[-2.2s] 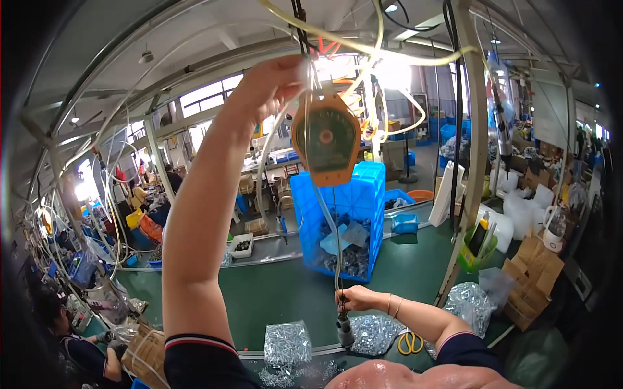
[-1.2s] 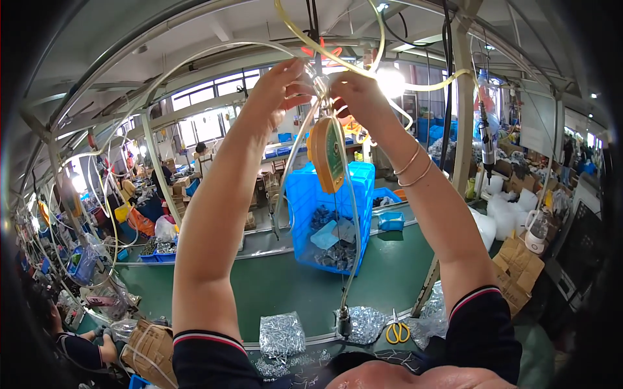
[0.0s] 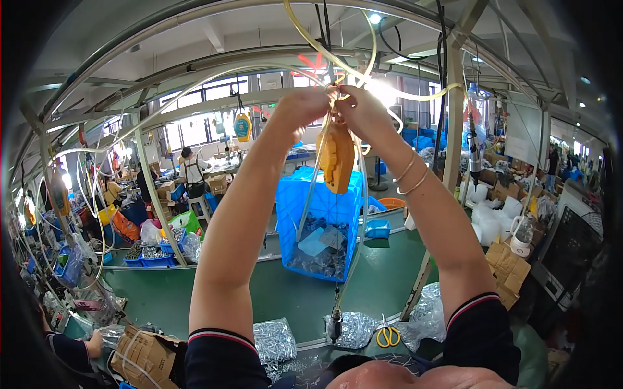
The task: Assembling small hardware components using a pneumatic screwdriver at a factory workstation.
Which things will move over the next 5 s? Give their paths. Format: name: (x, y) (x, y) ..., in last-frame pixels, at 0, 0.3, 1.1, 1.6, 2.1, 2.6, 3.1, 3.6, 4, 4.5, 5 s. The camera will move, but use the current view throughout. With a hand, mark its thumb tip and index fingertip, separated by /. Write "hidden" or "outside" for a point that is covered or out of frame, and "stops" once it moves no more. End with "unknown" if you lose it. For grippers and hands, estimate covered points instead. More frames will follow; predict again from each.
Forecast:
grey pneumatic screwdriver: (335, 327) (335, 327) (335, 327) (335, 327) (335, 327) (335, 327) (335, 327) (335, 327) (335, 338) (333, 368) (340, 378)
orange spring tool balancer: (336, 156) (331, 155) (338, 157) (343, 158) (348, 159) (335, 173) hidden hidden hidden hidden hidden
clear air hose: (365, 190) (371, 185) (376, 179) (383, 174) (392, 176) (347, 179) (252, 385) (245, 261) stops
left hand: (325, 91)/(325, 91) (325, 96)/(334, 95) (333, 91)/(335, 93) (337, 94)/(339, 97) (338, 96)/(344, 98) (310, 130)/(315, 126) (305, 342)/(305, 328) (319, 336)/(317, 317) (336, 343)/(327, 328) (335, 339)/(326, 325) (331, 327)/(325, 322)
right hand: (333, 102)/(338, 95) (341, 97)/(348, 91) (339, 92)/(342, 88) (343, 90)/(342, 90) (341, 92)/(340, 92) (306, 141)/(303, 130) (366, 297)/(361, 291) (356, 339)/(352, 327) (342, 344)/(342, 327) (322, 344)/(325, 328) (323, 348)/(328, 336)

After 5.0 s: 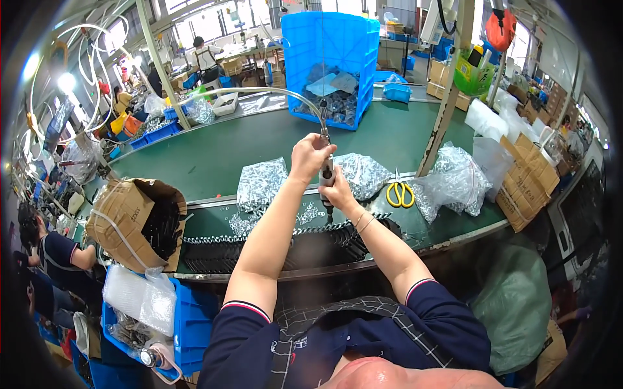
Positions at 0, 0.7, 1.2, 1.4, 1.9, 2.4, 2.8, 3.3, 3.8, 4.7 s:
grey pneumatic screwdriver: (327, 178) (316, 166) (300, 193) (300, 176) (319, 155) (328, 146) (325, 149) (318, 144) (324, 139) (365, 148)
left hand: (332, 146)/(325, 140) (340, 146)/(338, 139) (339, 151)/(334, 145) (334, 152)/(336, 146) (325, 153)/(326, 150) (324, 162)/(325, 150) (325, 162)/(324, 150) (322, 148)/(316, 137) (320, 136)/(319, 133) (373, 213)/(371, 202)
right hand: (321, 187)/(328, 170) (334, 183)/(331, 159) (333, 181)/(330, 161) (334, 186)/(332, 159) (320, 188)/(325, 168) (318, 188)/(329, 167) (317, 188)/(328, 167) (314, 179)/(321, 160) (317, 180)/(329, 157) (354, 185)/(358, 164)

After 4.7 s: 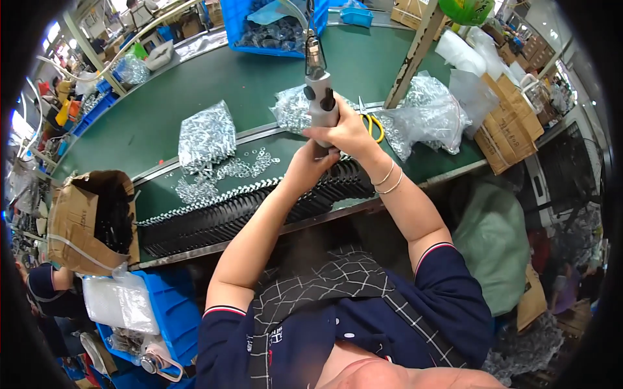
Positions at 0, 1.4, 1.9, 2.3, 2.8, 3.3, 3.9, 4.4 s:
grey pneumatic screwdriver: (322, 107) (483, 142) (430, 108) (411, 121) (398, 125) (395, 124) (391, 123) (389, 121)
left hand: (338, 161)/(334, 146) (356, 200)/(374, 183) (346, 196)/(367, 182) (352, 203)/(369, 187) (351, 203)/(370, 190) unknown
right hand: (310, 131)/(313, 103) (473, 148)/(487, 141) (415, 116)/(419, 102) (399, 121)/(407, 107) (382, 128)/(391, 114) (376, 128)/(385, 115) (372, 128)/(380, 117) (371, 127)/(379, 117)

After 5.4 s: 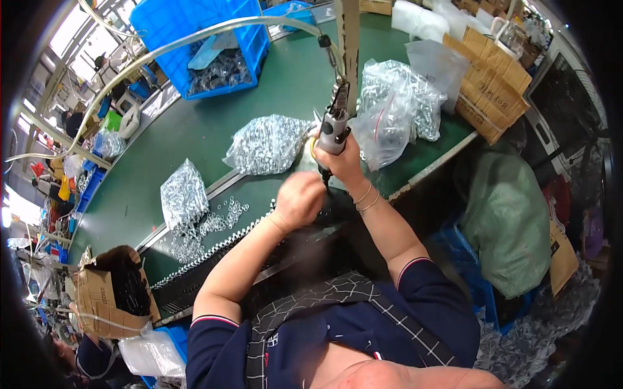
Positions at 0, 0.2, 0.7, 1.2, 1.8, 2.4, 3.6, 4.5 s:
grey pneumatic screwdriver: (333, 136) (329, 139) (332, 142) (335, 149) (339, 139) (325, 152) (303, 161) (302, 154)
left hand: (319, 189)/(320, 168) (338, 225)/(350, 205) (341, 227)/(353, 203) (329, 231)/(345, 208) (338, 226)/(348, 205) (339, 227)/(347, 212) (327, 235)/(335, 218) (330, 231)/(337, 216)
right hand: (318, 149)/(325, 134) (312, 154)/(317, 136) (315, 153)/(317, 139) (317, 160)/(319, 139) (320, 150)/(322, 129) (311, 164)/(313, 143) (290, 172)/(294, 151) (287, 167)/(291, 146)

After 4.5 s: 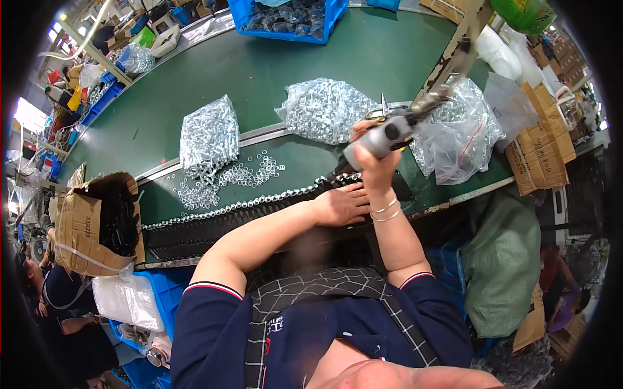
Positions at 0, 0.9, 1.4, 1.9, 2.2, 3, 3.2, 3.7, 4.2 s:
grey pneumatic screwdriver: (381, 139) (389, 138) (378, 130) (376, 149) (368, 157) (369, 153) (351, 153) (354, 157) (345, 153)
left hand: (362, 220)/(374, 207) (364, 216)/(376, 203) (364, 223)/(383, 206) (325, 237)/(350, 219) (324, 234)/(347, 218) (326, 233)/(348, 221) (326, 233)/(347, 225) stops
right hand: (358, 146)/(370, 125) (363, 143)/(380, 120) (348, 141)/(367, 112) (344, 160)/(361, 128) (340, 164)/(357, 135) (335, 163)/(357, 134) (327, 166)/(344, 138) (331, 162)/(348, 136) (318, 165)/(330, 139)

